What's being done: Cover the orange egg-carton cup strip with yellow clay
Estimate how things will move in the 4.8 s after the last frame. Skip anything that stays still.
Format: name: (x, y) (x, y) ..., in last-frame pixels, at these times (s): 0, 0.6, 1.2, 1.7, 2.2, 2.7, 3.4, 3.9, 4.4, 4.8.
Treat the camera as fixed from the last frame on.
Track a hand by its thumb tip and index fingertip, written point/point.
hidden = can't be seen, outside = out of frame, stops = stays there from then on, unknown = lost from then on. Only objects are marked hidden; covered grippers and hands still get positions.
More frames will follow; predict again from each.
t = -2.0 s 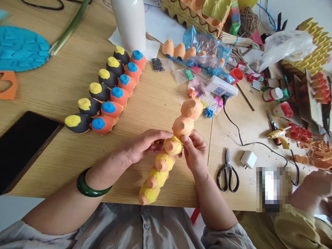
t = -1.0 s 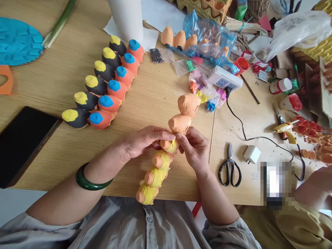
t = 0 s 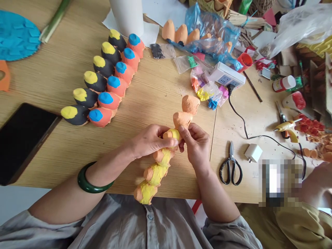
orange egg-carton strip partly covered in yellow clay: (167, 147) (172, 147) (172, 146) (169, 148) (173, 146) (171, 149) (168, 151) (174, 146) (171, 138) (171, 139)
left hand: (183, 142)/(179, 145) (184, 147)/(183, 146) (186, 142)/(185, 138) (179, 145)/(181, 126) (179, 142)/(189, 132) (178, 151)/(183, 138) (178, 153)/(178, 147) (181, 142)/(178, 140) (179, 132)/(164, 134) (179, 132)/(163, 134)
right hand: (178, 124)/(181, 136) (182, 122)/(183, 132) (184, 120)/(185, 133) (180, 123)/(180, 133) (184, 121)/(184, 132) (178, 123)/(185, 137) (174, 125)/(181, 139) (186, 119)/(180, 125) (174, 136)/(176, 140) (179, 134)/(177, 142)

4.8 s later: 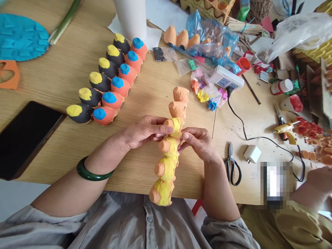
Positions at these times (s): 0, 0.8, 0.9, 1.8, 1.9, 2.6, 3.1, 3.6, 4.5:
orange egg-carton strip partly covered in yellow clay: (172, 138) (173, 136) (172, 136) (180, 133) (179, 134) (177, 140) (177, 142) (177, 144) (178, 145)
small lump of yellow clay: hidden (153, 124) (153, 124) (151, 131) (153, 128) hidden hidden hidden hidden
left hand: (179, 131)/(164, 133) (178, 131)/(173, 117) (178, 132)/(175, 116) (174, 121)/(179, 113) (172, 115)/(174, 121) (177, 122)/(174, 129) (179, 129)/(175, 133) (180, 130)/(178, 132) (182, 133)/(178, 133)
right hand: (180, 133)/(177, 141) (176, 129)/(178, 135) (176, 129)/(178, 135) (187, 127)/(185, 130) (185, 129)/(183, 132) (182, 133)/(181, 141) (183, 132)/(179, 139) (187, 125)/(177, 134) (186, 128)/(183, 137)

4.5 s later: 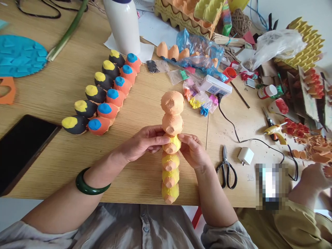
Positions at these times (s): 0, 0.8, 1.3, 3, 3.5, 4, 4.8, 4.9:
orange egg-carton strip partly covered in yellow clay: (171, 151) (164, 152) (167, 150) (172, 148) (175, 147) (175, 143) (172, 149) (172, 149)
left hand: (174, 139)/(171, 139) (173, 136)/(169, 139) (170, 137)/(162, 139) (175, 139)/(173, 132) (178, 143)/(179, 122) (175, 136)/(176, 119) (167, 131)/(168, 136) (170, 137)/(172, 135)
right hand: (178, 134)/(176, 143) (173, 135)/(170, 145) (173, 134)/(170, 140) (174, 131)/(171, 137) (174, 132)/(170, 134) (177, 127)/(175, 131) (183, 132)/(178, 139) (182, 132)/(178, 140)

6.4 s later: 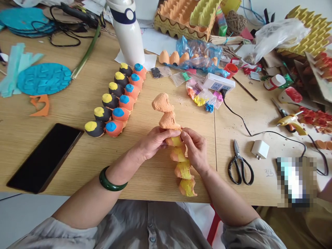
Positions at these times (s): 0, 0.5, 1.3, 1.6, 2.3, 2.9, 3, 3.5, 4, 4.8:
orange egg-carton strip partly covered in yellow clay: (177, 146) (183, 143) (181, 143) (181, 144) (184, 138) (181, 139) (179, 136) (184, 134) (176, 137) (180, 136)
left hand: (183, 133)/(180, 132) (177, 127)/(173, 132) (178, 128)/(174, 130) (181, 131)/(177, 129) (181, 122)/(177, 129) (180, 127)/(173, 129) (178, 124)/(169, 127) (181, 129)/(179, 126) (183, 130)/(180, 118) (184, 129)/(181, 126)
right hand: (181, 131)/(178, 141) (186, 124)/(186, 134) (184, 134)/(182, 136) (188, 125)/(184, 134) (188, 120)/(184, 125) (187, 121)/(180, 131) (185, 124)/(180, 130) (189, 124)/(186, 127) (177, 131)/(177, 132) (184, 123)/(181, 134)

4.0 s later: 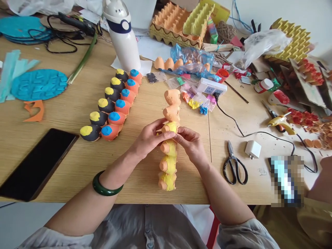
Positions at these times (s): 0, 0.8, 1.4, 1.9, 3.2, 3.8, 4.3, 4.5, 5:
orange egg-carton strip partly covered in yellow clay: (170, 139) (175, 138) (176, 143) stops
small lump of yellow clay: hidden hidden (160, 139) (162, 140) (172, 130) (170, 130) (167, 130) (165, 130) (158, 136)
left hand: (177, 132)/(175, 121) (178, 132)/(176, 129) (164, 112)/(176, 125) (169, 116)/(176, 130) (177, 132)/(177, 127) (176, 129)/(175, 131) (177, 132)/(175, 133) (177, 131)/(173, 135) (166, 132)/(167, 128)
right hand: (172, 133)/(172, 134) (178, 126)/(176, 136) (169, 136)/(165, 133) (163, 141)/(163, 143) (176, 132)/(177, 130) (175, 134)/(172, 131) (174, 135)/(171, 134) (174, 134)/(173, 135) (188, 119)/(186, 126)

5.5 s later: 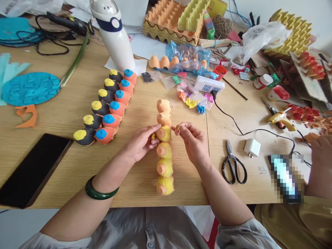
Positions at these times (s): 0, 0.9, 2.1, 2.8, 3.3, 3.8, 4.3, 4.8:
orange egg-carton strip partly covered in yellow clay: (164, 142) (167, 136) (171, 143) (170, 142) (168, 136) (178, 138) (175, 140) (176, 141)
small lump of yellow clay: (153, 136) (154, 134) hidden hidden hidden (157, 145) (158, 141) (159, 138)
left hand: (167, 125)/(160, 133) (161, 128)/(163, 126) (171, 131)/(166, 136) (173, 132)/(167, 134) (169, 129)/(164, 132) (174, 132)/(171, 142) (176, 139)/(170, 141) (175, 140)/(173, 141)
right hand: (180, 125)/(179, 130) (177, 126)/(179, 126) (171, 135)/(166, 136) (175, 137)/(167, 130) (178, 123)/(172, 128) (184, 118)/(176, 123) (180, 123)/(176, 125) (181, 123)/(178, 129)

